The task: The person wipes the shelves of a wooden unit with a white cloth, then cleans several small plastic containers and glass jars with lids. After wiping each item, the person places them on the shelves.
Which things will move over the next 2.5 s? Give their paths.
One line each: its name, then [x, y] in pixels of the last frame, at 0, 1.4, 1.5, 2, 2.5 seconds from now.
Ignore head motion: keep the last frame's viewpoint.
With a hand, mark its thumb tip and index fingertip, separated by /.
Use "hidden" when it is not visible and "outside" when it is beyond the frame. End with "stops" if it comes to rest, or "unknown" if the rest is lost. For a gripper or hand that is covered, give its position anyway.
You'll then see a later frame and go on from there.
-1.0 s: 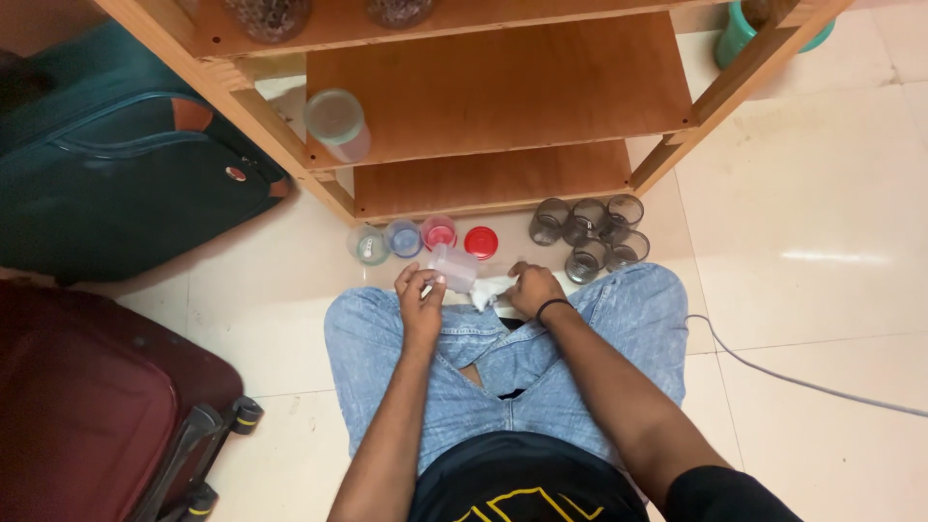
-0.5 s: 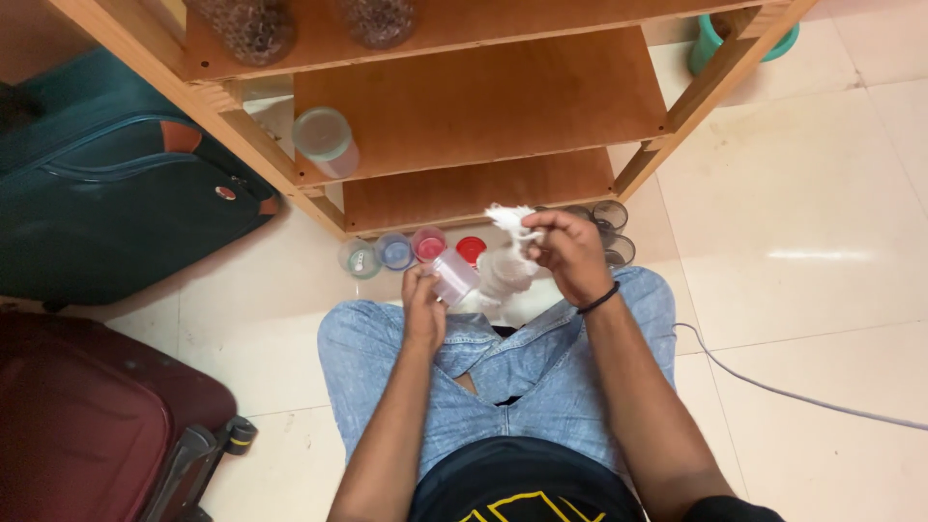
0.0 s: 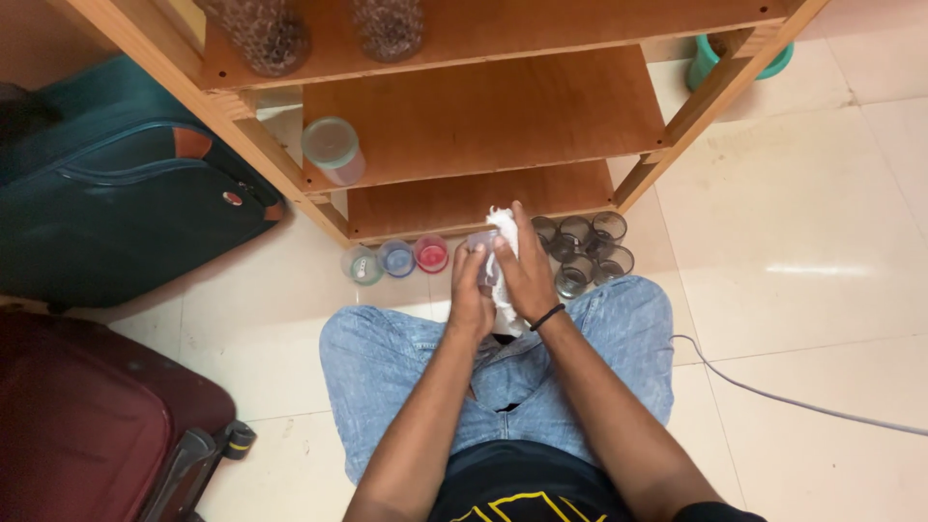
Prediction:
clear plastic container: [483, 258] [463, 174] [490, 179] [476, 150] [480, 169]
white cloth: [505, 261] [489, 167] [529, 156] [476, 189] [572, 141]
left hand: [477, 250]/[485, 237] [481, 174]/[472, 152] [488, 172]/[487, 153] [463, 154]/[451, 145] [440, 153]/[453, 159]
right hand: [495, 240]/[518, 201] [514, 178]/[512, 146] [540, 152]/[517, 143] [492, 208]/[520, 144] [583, 143]/[590, 124]

